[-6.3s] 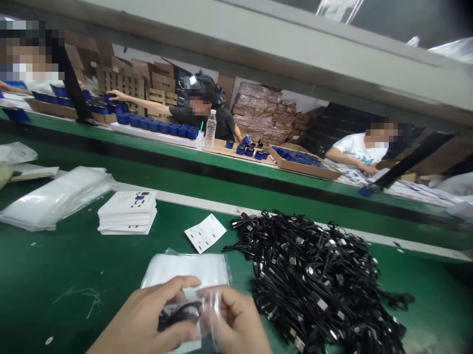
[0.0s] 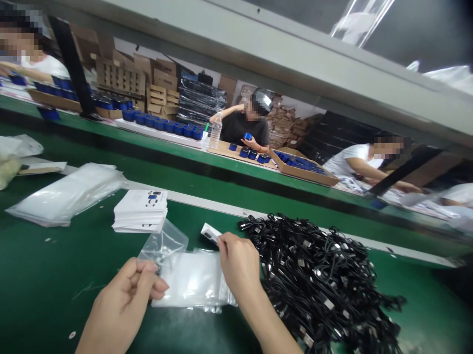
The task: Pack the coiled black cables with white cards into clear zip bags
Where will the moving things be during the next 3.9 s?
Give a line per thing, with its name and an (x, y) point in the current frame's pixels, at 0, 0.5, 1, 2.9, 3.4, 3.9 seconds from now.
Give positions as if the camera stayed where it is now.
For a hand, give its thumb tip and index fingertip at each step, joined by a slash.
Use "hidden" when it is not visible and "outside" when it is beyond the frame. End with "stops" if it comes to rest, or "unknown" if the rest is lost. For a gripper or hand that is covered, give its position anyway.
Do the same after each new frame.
clear zip bag: (163, 247) (177, 238) (193, 244) hidden (202, 262) (217, 261)
white printed card: (212, 234) (189, 307) (208, 317) hidden (204, 265) (219, 267)
coiled black cable: hidden hidden hidden hidden (240, 266) (221, 288)
left hand: (156, 265)/(153, 276) (172, 257)/(171, 271) (185, 265)/(180, 286) unknown
right hand: (224, 244)/(217, 250) (193, 306)/(198, 290) (223, 311)/(209, 303) (265, 268)/(250, 254) (237, 268)/(232, 274) (232, 301)/(210, 276)

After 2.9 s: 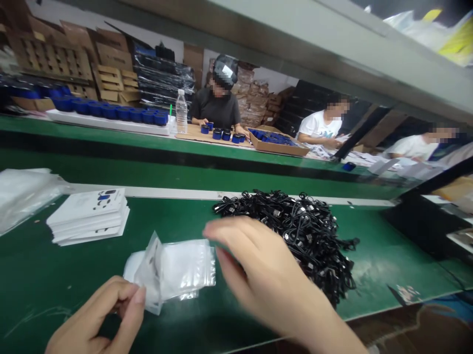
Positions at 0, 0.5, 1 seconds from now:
clear zip bag: hidden (158, 258) (177, 253)
white printed card: hidden (157, 263) (177, 260)
coiled black cable: hidden (201, 252) (180, 280)
right hand: (221, 250)/(205, 239) (196, 256)/(194, 263) (193, 290)/(167, 271)

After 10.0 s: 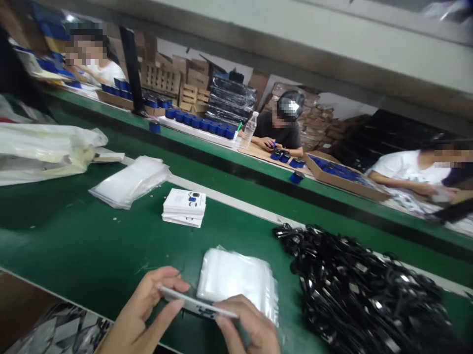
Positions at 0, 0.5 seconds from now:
small bunch of white printed cards: (198, 305) (210, 330)
left hand: (177, 295)/(174, 275) (189, 307)/(194, 307)
right hand: (221, 316)/(210, 316) (220, 341)/(227, 310)

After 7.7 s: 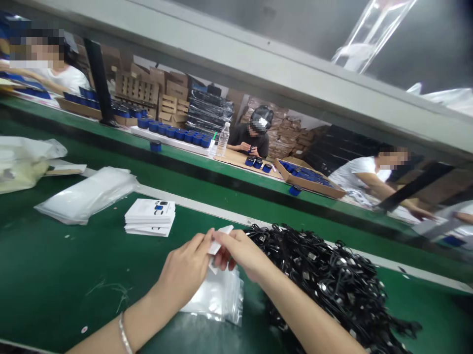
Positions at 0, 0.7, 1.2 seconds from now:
small bunch of white printed cards: (220, 240) (208, 230) (208, 232)
left hand: (203, 249)/(211, 231) (191, 245)/(190, 220) (201, 233)/(200, 241)
right hand: (213, 230)/(213, 258) (202, 223)/(202, 234) (214, 238)/(211, 238)

